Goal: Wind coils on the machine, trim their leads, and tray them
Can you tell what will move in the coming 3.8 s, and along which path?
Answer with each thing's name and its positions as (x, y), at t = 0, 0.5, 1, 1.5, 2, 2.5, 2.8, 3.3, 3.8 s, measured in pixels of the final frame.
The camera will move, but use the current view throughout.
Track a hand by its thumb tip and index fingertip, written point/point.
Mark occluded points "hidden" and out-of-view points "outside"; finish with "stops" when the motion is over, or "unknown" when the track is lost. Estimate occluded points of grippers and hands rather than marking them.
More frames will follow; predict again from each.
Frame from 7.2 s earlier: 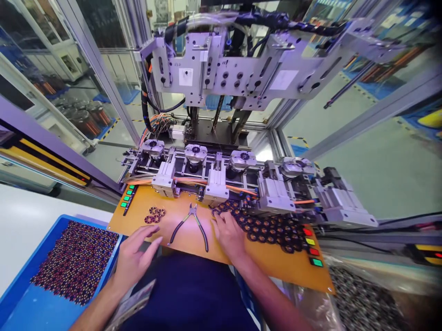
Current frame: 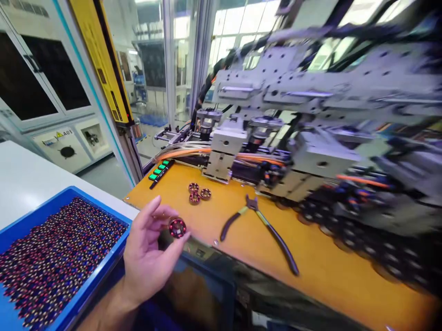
red wound stator coil: (178, 228) outside hidden hidden hidden hidden hidden hidden hidden
left hand: (181, 233)/(154, 199) outside unknown

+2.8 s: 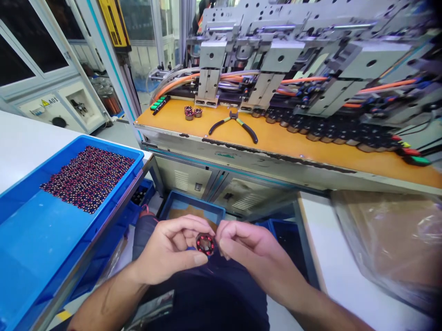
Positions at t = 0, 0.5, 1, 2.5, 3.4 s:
red wound stator coil: (205, 244) (208, 254) (214, 262) (213, 269) (212, 263)
left hand: (208, 262)/(212, 232) (210, 274)/(217, 244) (215, 284)/(221, 251) (222, 305)/(222, 264) (214, 299)/(219, 259)
right hand: (218, 237)/(229, 256) (229, 241)/(243, 256) (212, 235)/(226, 248) (227, 288)/(241, 312) (228, 261)/(224, 264)

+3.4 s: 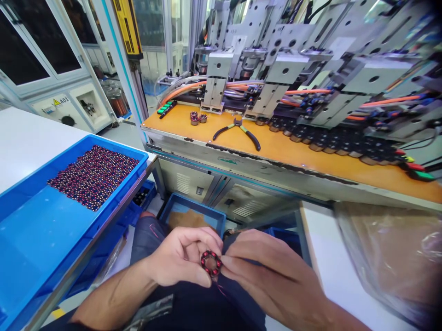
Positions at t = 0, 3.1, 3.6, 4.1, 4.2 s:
red wound stator coil: (211, 263) (218, 275) (199, 270) (197, 250) (194, 245)
left hand: (212, 297)/(218, 260) (201, 272)/(220, 272) (181, 291)/(180, 256) (192, 272)/(196, 248) (196, 272)/(185, 255)

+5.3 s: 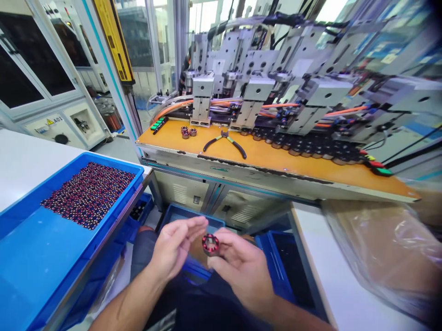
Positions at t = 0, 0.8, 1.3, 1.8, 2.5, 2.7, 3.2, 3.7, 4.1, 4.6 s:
red wound stator coil: (211, 245) (208, 244) (198, 242) (195, 251) (172, 226) (173, 227) (180, 232) (188, 237) stops
black and green cutting pliers: (224, 142) (224, 142) (224, 142) (224, 142) (227, 143) (236, 155) (225, 268) (219, 273) (218, 273) (216, 275)
left hand: (190, 225)/(198, 225) (211, 255)/(216, 237) (199, 250)/(207, 241) (194, 260)/(202, 251) (172, 234)/(177, 229) (173, 236)/(178, 230) (179, 241)/(185, 235) (188, 247)/(195, 239) (187, 248)/(195, 241) (188, 249)/(195, 243)
right hand: (209, 251)/(208, 245) (221, 261)/(217, 259) (252, 244)/(247, 238) (207, 248)/(217, 274) (215, 159)/(221, 144) (242, 169)/(236, 151) (223, 291)/(215, 255) (228, 309)/(212, 260) (226, 303)/(210, 259) (217, 294)/(201, 269)

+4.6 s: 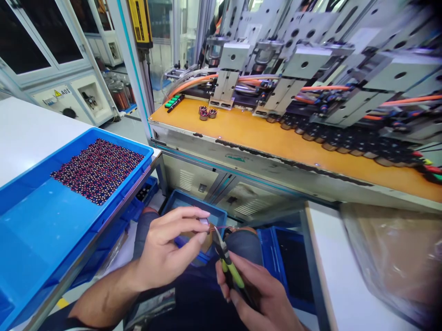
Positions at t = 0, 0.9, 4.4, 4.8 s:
black and green cutting pliers: (229, 264) (236, 266) hidden (249, 117)
left hand: (202, 235)/(212, 231) (200, 243)/(196, 224) (92, 204)/(96, 196) (169, 138)/(170, 131)
right hand: (227, 282)/(214, 257) (250, 308)/(233, 252) unknown

